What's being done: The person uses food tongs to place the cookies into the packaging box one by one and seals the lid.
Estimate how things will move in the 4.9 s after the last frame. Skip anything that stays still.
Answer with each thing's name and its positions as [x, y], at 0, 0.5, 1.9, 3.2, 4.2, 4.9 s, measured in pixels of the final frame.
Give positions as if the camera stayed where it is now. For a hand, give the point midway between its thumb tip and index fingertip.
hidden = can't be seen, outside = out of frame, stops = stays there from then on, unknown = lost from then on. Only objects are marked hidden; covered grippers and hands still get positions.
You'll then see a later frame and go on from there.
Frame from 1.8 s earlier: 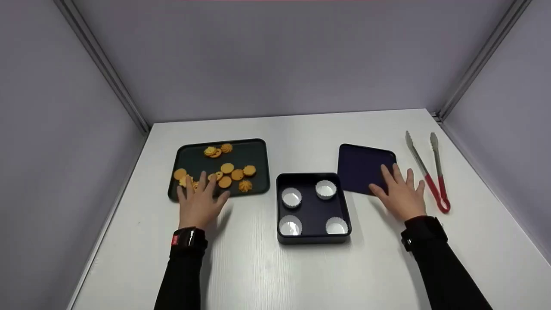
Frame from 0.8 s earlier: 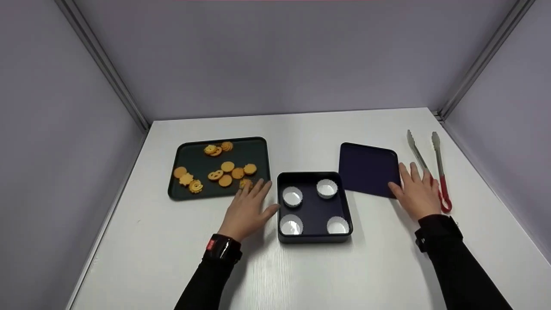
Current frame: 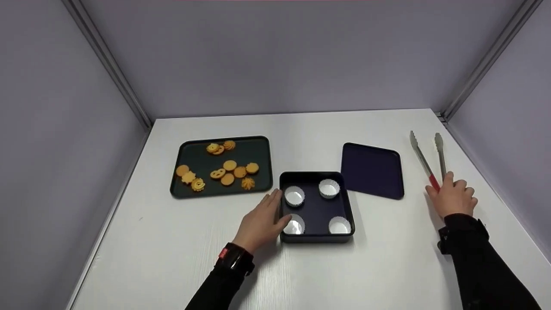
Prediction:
metal tongs with red handles: [436, 171] [436, 170] [350, 136] [298, 166] [295, 164] [333, 159]
round golden cookie: [252, 168] [252, 168] [252, 168] [252, 168] [254, 165] [289, 152]
right hand: [438, 181] [439, 189] [375, 155] [315, 171] [315, 168] [363, 168]

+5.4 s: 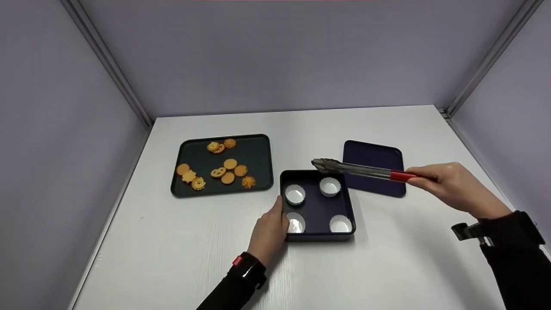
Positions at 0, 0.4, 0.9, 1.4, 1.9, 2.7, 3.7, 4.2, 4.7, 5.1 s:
metal tongs with red handles: [369, 171] [376, 184] [372, 185] [370, 186] [371, 182] [341, 158] [292, 170] stops
round golden cookie: [320, 164] [327, 181] [328, 183] [322, 192] stops
right hand: [406, 179] [411, 190] [404, 190] [401, 190] [404, 190] [376, 167] [316, 173] [311, 175] stops

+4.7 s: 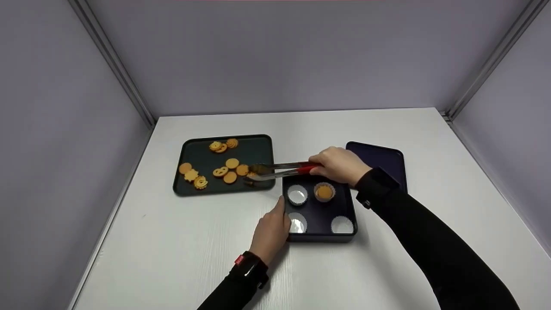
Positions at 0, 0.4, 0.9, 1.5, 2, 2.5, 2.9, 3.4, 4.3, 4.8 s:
metal tongs with red handles: [291, 170] [292, 170] [293, 169] [295, 168] [301, 166] [321, 165] [341, 173] [351, 189] [344, 192] [346, 192]
swirled golden cookie: [251, 179] [252, 177] [253, 175] [255, 174] [259, 170] [272, 163] [289, 170] [299, 187] [297, 193] [298, 193]
right hand: [312, 171] [312, 172] [313, 169] [316, 170] [323, 169] [347, 169] [372, 179] [384, 194] [376, 197] [376, 196]

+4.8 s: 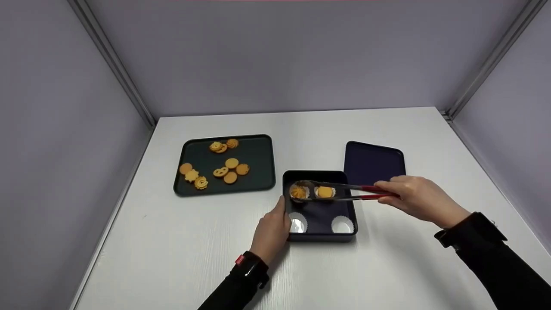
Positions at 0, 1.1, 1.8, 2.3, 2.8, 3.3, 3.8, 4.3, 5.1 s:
metal tongs with red handles: [346, 192] [341, 169] [305, 159] [293, 165] [288, 165] [284, 166] [289, 165] [310, 159] [360, 167]
scalloped golden cookie: [243, 169] [243, 169] [243, 169] [243, 169] [243, 169] [241, 170] [243, 168] [258, 156] [298, 158]
right hand: [376, 196] [373, 176] [329, 164] [313, 167] [306, 167] [304, 168] [310, 167] [335, 164] [396, 176]

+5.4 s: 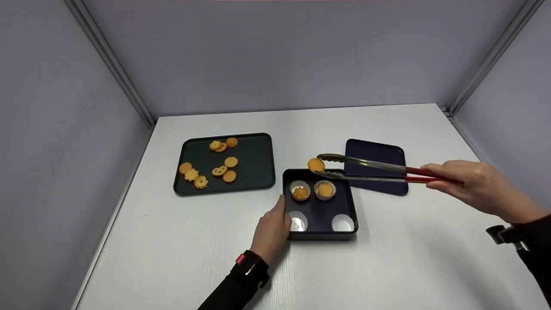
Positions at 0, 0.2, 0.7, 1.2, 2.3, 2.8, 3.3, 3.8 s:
metal tongs with red handles: [382, 173] [398, 180] [409, 199] [406, 206] [394, 204] [393, 196] [380, 167] [344, 144]
scalloped golden cookie: [316, 165] [325, 176] [339, 203] [342, 219] [338, 225] stops
right hand: [426, 180] [440, 186] [453, 200] [446, 207] [435, 203] [432, 198] [414, 171] [373, 147]

